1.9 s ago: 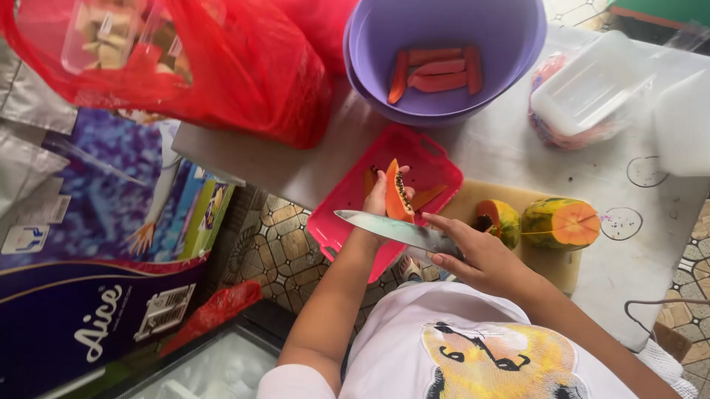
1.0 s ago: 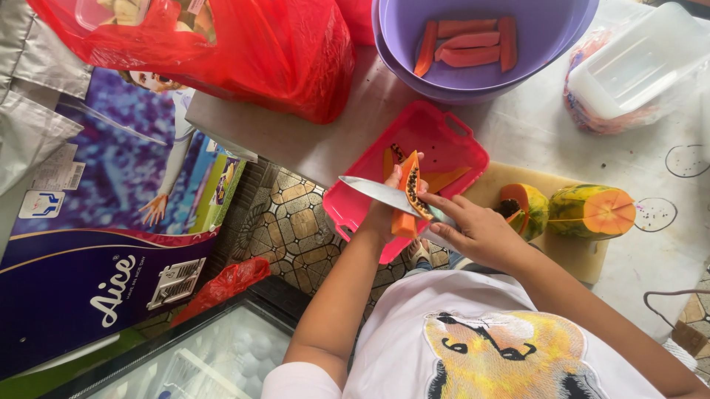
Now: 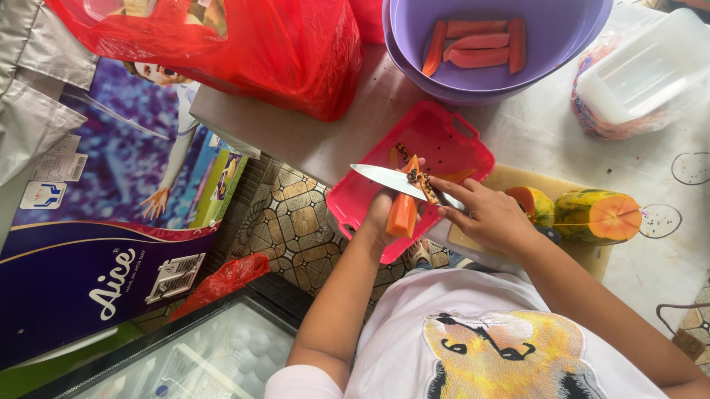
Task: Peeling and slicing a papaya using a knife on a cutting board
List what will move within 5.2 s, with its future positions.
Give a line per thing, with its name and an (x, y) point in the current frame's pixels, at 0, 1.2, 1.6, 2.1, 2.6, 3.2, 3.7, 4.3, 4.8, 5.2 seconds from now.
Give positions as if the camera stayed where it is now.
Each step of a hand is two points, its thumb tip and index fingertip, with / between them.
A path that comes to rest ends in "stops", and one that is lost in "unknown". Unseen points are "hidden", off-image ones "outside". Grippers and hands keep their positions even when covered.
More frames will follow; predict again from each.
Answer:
kitchen knife: (419, 187) (412, 191) (422, 170) (437, 177) (421, 177) (405, 196) (404, 182) (404, 178) (421, 176) (400, 202)
papaya wedge: (405, 202) (399, 207) (404, 213) (410, 214) (402, 180) (407, 192) (404, 189) (407, 198) (401, 203) (399, 193)
left hand: (398, 170)/(419, 164) (398, 185)/(411, 190) (407, 186)/(418, 191) (417, 184)/(432, 196) (380, 165)/(395, 181) (406, 156)/(408, 169) (411, 169)/(408, 176) (405, 170)/(413, 176) (394, 175)/(410, 180) (391, 166)/(401, 173)
right hand: (439, 207)/(430, 180) (429, 209)/(424, 179) (446, 194)/(442, 170) (448, 192)/(437, 178) (438, 202)/(430, 179) (420, 217)/(417, 184) (417, 205)/(413, 180) (415, 193)/(411, 181) (423, 182)/(418, 182) (419, 222)/(415, 196)

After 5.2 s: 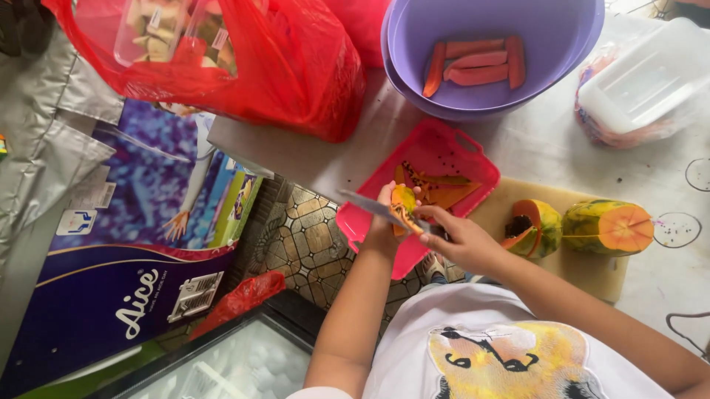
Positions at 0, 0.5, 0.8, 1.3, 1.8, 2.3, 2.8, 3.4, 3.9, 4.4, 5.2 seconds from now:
kitchen knife: (399, 218) (401, 228) (401, 218) (428, 192) (423, 191) (405, 204) (413, 181) (405, 197) (418, 183) (404, 201) (405, 201)
papaya wedge: (403, 208) (402, 204) (406, 202) (410, 213) (404, 208) (404, 202) (410, 219) (404, 213) (413, 223) (397, 207) (401, 201)
left hand: (394, 182)/(404, 189) (395, 178)/(402, 182) (397, 177)/(410, 179) (405, 180)/(419, 179) (393, 174)/(411, 176) (392, 183)/(409, 185) (388, 182)/(404, 183) (402, 190)/(418, 192) (411, 197)/(426, 198) (417, 192)/(431, 193) (388, 234)/(400, 233)
right hand: (418, 237)/(415, 212) (417, 246)/(409, 213) (417, 238)/(416, 205) (438, 203)/(430, 193) (433, 206)/(431, 207) (420, 217)/(414, 198) (427, 198)/(423, 180) (421, 210)/(416, 193) (431, 195)/(422, 177) (422, 215)/(415, 195) (425, 217)/(416, 189)

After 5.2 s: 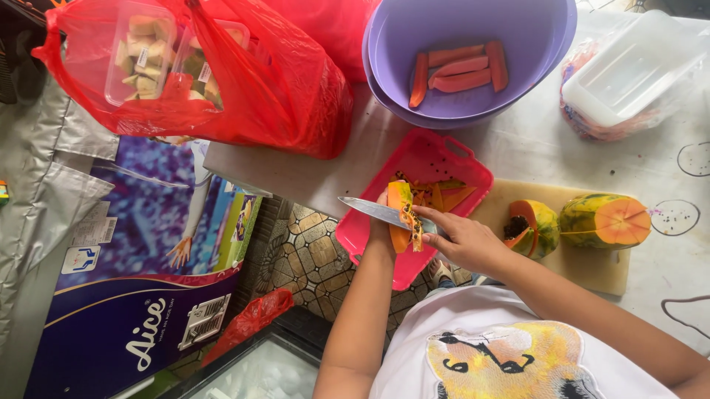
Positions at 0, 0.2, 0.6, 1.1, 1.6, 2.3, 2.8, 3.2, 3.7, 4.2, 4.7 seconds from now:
kitchen knife: (402, 219) (404, 213) (407, 202) (411, 203) (416, 207) (439, 217) (492, 176) (584, 199) (594, 186) (573, 192) (546, 199)
papaya wedge: (399, 216) (402, 220) (405, 226) (408, 230) (412, 227) (394, 248) (415, 121) (437, 82) (460, 103) stops
papaya wedge: (520, 242) (520, 242) (520, 242) (520, 242) (520, 242) (520, 242) (520, 242) (520, 242) (525, 248) (522, 252) (473, 239)
left hand: (389, 249)/(402, 247) (386, 245)/(399, 242) (381, 235)/(393, 232) (392, 213)/(404, 210) (408, 202)/(419, 197) (385, 216)/(403, 225) (431, 103)/(410, 92) (438, 98)/(432, 80) (550, 281)/(515, 231) (527, 274)/(521, 245) (468, 236)/(454, 223)
right hand: (422, 235)/(411, 206) (424, 228)/(414, 202) (430, 218)/(418, 193) (431, 218)/(423, 200) (440, 221)/(428, 199) (438, 196)/(439, 221) (506, 216)/(500, 183) (585, 235)/(589, 196) (598, 216)/(604, 181) (577, 216)/(581, 180) (554, 222)/(550, 187)

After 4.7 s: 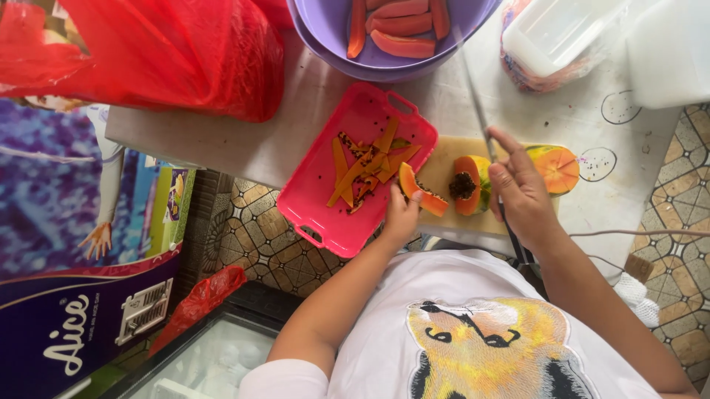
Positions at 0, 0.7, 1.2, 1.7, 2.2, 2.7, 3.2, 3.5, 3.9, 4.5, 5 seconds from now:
kitchen knife: (489, 142) (370, 211) (373, 209) (368, 190) (368, 176) (382, 140) (402, 131) (379, 140) (393, 137) (355, 191) (353, 184)
papaya wedge: (420, 192) (378, 172) (377, 184) (375, 188) (374, 186) (371, 190) (376, 182) (371, 190) (362, 184) (369, 168) (369, 168)
left hand: (415, 190)/(401, 178) (373, 164)/(380, 158) (369, 167)/(383, 156) (368, 172)/(381, 163) (369, 176)/(377, 171) (365, 170)/(371, 169) (370, 162)/(374, 149) (373, 165)/(383, 150) (350, 151)/(372, 157) (360, 139)/(367, 149) (365, 132)/(348, 138)
right hand: (497, 166)/(493, 129) (395, 229)/(380, 197) (399, 225)/(386, 193) (396, 208)/(383, 181) (393, 193)/(382, 166) (407, 168)/(397, 137) (418, 159)/(415, 127) (399, 156)/(393, 136) (406, 152)/(392, 144) (374, 212)/(368, 177) (379, 205)/(372, 174)

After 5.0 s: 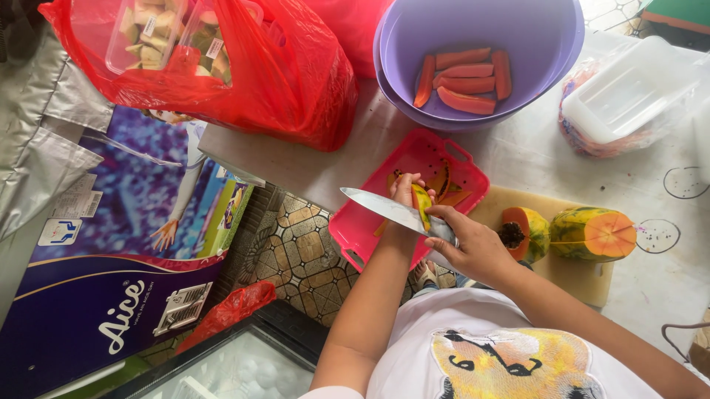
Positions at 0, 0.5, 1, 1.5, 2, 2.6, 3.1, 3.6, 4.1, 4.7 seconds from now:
kitchen knife: (408, 217) (410, 205) (408, 199) (401, 197) (424, 202) (394, 246) (402, 226) (406, 216) (404, 232) (406, 209)
papaya wedge: (422, 206) (423, 205) (416, 211) (410, 227) (403, 236) (401, 221) (415, 217) (417, 221) (417, 223) (418, 234)
left hand: (420, 174)/(403, 177) (426, 173)/(410, 167) (408, 178)/(413, 172) (397, 192)/(405, 184) (402, 206)/(409, 213) (398, 196)/(404, 201) (406, 187)/(411, 184) (402, 187)/(414, 181) (406, 185)/(417, 181) (408, 196)/(420, 192)
right hand: (430, 240)/(427, 211) (436, 230)/(429, 195) (423, 221)/(419, 189) (412, 214)/(411, 189) (419, 197)/(419, 200) (410, 260)/(401, 223) (419, 248)/(414, 213) (427, 236)/(419, 200) (426, 247)/(416, 209) (426, 227)/(419, 192)

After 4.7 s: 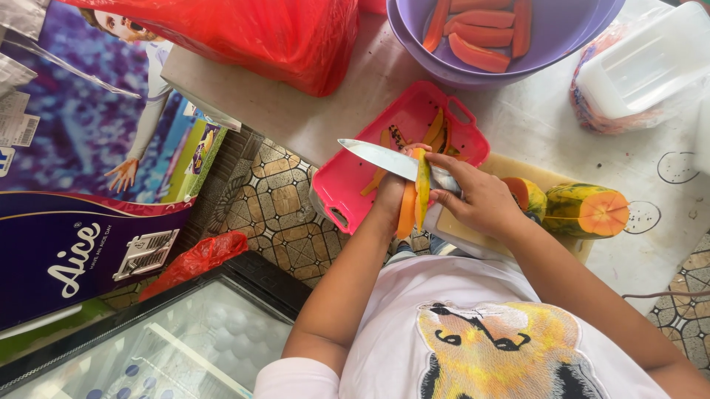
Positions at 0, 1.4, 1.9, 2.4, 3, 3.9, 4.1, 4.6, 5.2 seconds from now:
kitchen knife: (408, 168) (430, 132) (588, 155) (627, 207) (532, 183) (537, 181) (493, 181) (409, 209) (403, 202)
papaya wedge: (410, 196) (356, 207) (486, 21) (489, 40) stops
thick seeded papaya wedge: (519, 187) (519, 187) (519, 187) (519, 187) (513, 197) (461, 168) (437, 168) (410, 177) (412, 180)
left hand: (407, 154)/(419, 151) (343, 173)/(358, 173) (487, 37)/(493, 28) (494, 183)/(542, 176) (502, 204)/(519, 190) (458, 149)/(456, 154) (420, 137)/(440, 155) (401, 162)/(421, 176) (401, 151)/(421, 144)
right hand: (428, 190)/(425, 150) (444, 169)/(424, 144) (566, 181)/(607, 137) (590, 219)/(635, 186) (512, 218)/(536, 202) (523, 211)/(539, 199) (498, 217)/(504, 193) (430, 233)/(426, 190) (426, 225)/(422, 190)

